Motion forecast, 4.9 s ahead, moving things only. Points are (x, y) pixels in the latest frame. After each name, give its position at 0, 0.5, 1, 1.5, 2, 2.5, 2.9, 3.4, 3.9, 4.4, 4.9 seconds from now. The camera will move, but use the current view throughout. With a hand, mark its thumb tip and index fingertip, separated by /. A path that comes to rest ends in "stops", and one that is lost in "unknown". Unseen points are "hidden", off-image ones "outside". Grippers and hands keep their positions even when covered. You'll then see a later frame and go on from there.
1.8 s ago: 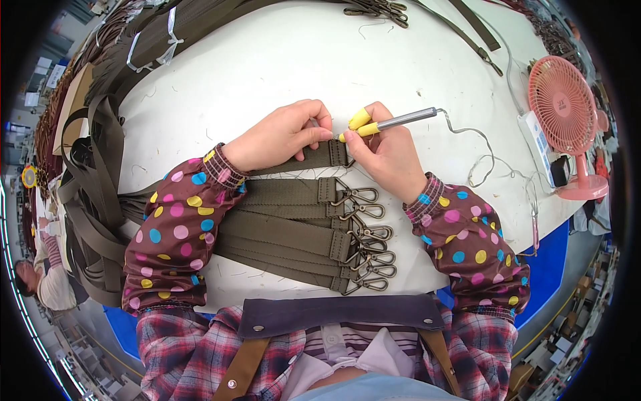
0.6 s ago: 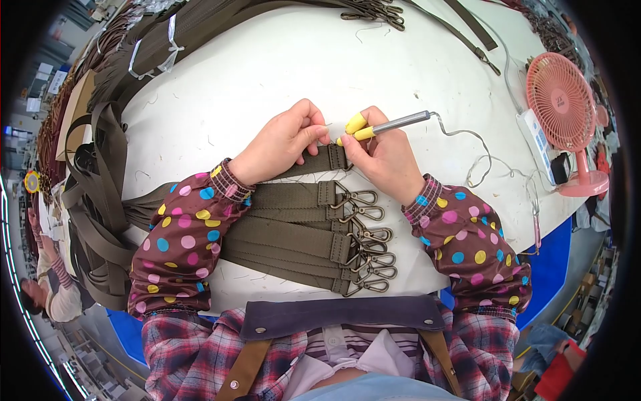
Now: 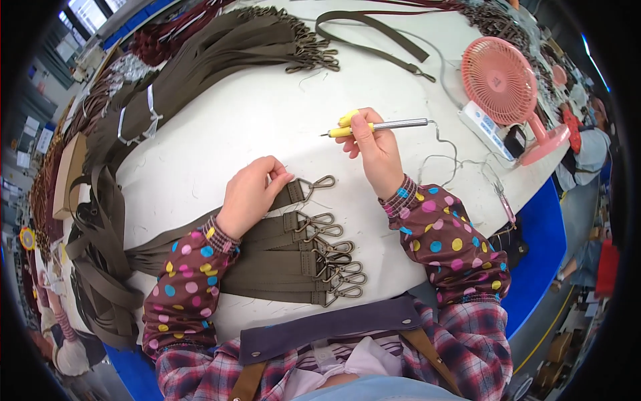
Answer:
yellow and silver thread burner pen: (377, 126) (362, 142) (328, 134) (336, 136) (358, 129) (360, 145) (423, 117) stops
olive strap with metal hook: (275, 198) (299, 199) (334, 201) (334, 201) (334, 201) (334, 201) (334, 201) (334, 201) (258, 224) hidden hidden
bundle of olive straps with hooks: (258, 263) (258, 263) (258, 263) (258, 263) (258, 263) (258, 263) (258, 263) (258, 263) (233, 263) (215, 243) (213, 257)
left hand: (293, 180)/(283, 180) (329, 119)/(346, 128) (310, 116)/(322, 124) (321, 119)/(332, 128) (343, 112)/(353, 120) (344, 131)/(351, 144) outside/(430, 399) (363, 382)/(398, 355) (235, 284)/(241, 224) (233, 249)/(244, 217) (237, 260)/(244, 235)
right hand: (350, 119)/(340, 123) (356, 164)/(344, 132) (465, 117)/(464, 102) (472, 119)/(469, 101) (370, 146)/(372, 129) (381, 165)/(386, 172) (433, 129)/(439, 125) (349, 179)/(341, 153) (303, 205)/(297, 189) (302, 202)/(296, 183) (318, 165)/(316, 152)

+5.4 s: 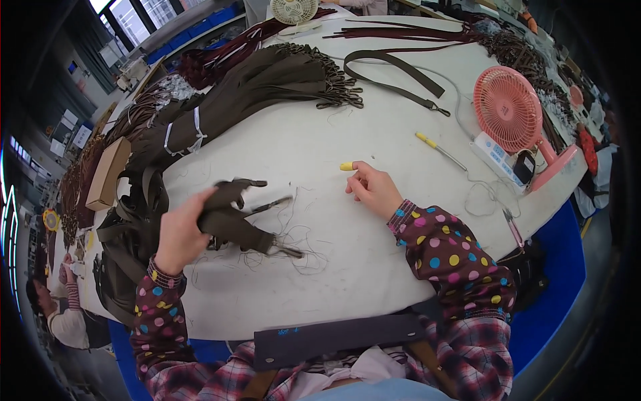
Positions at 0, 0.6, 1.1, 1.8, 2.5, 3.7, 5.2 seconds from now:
bundle of olive straps with hooks: (175, 226) (149, 199) (157, 215) stops
clump of loose thread scraps: (285, 251) (285, 251) (285, 251) (314, 285) (277, 288) hidden hidden
left hand: (206, 225)/(211, 191) (171, 172)/(151, 146) (250, 222)/(236, 199) (300, 294)/(305, 259) (370, 306)/(388, 280) (230, 272)/(218, 251) (210, 295)/(201, 278)
right hand: (349, 179)/(348, 170) (347, 182)/(345, 174) (349, 183)/(348, 174) (347, 181)/(346, 169) (349, 181)/(348, 169) (348, 179)/(345, 170) (337, 188)/(332, 180)

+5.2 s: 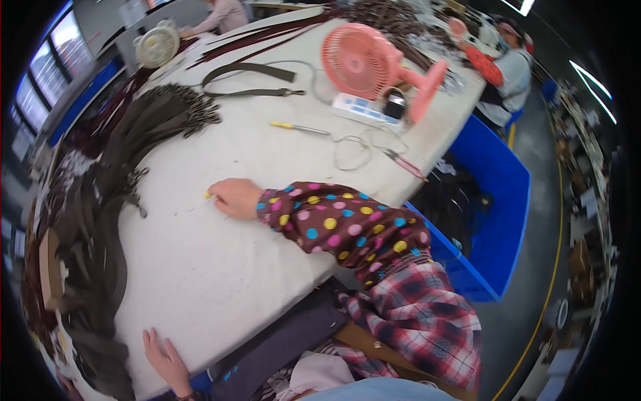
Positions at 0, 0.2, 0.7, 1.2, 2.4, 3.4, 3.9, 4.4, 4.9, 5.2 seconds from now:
bundle of olive straps with hooks: (98, 266) (98, 266) (98, 266) (98, 266) (161, 252) (184, 271) (213, 271) (224, 279) (234, 266) (243, 259)
left hand: (164, 342)/(150, 331) (168, 345)/(155, 333) (166, 345)/(162, 339) outside (151, 332)/(119, 284) (169, 328)/(140, 302) (107, 330)/(106, 329) (151, 310)/(126, 304) (196, 306)/(190, 285) (136, 330)/(131, 313)
right hand: (218, 201)/(212, 196) (222, 202)/(218, 196) (233, 189)/(223, 178) (119, 230)/(113, 218) (165, 214)/(170, 213) (115, 281)/(107, 285) (162, 258)/(155, 244) (154, 296)/(147, 285) (139, 282)/(141, 269) (143, 275)/(148, 266)

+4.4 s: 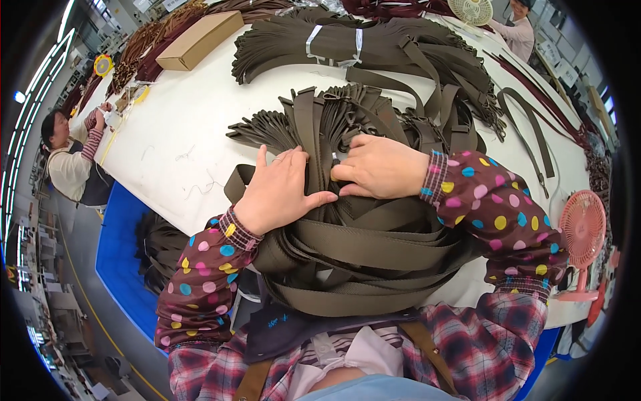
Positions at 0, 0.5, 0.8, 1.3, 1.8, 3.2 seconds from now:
bundle of olive straps with hooks: (356, 216) (377, 223) (382, 221) (363, 222) (346, 175) (295, 77)
left hand: (327, 195)/(300, 157) (404, 261)/(425, 244) (336, 220)/(364, 206) (294, 170)/(319, 181) (343, 160)/(304, 97) unknown
right hand: (349, 192)/(353, 175) (430, 210)/(437, 201) (367, 167)/(374, 165) (357, 180)/(385, 171) (342, 127)/(370, 112) unknown

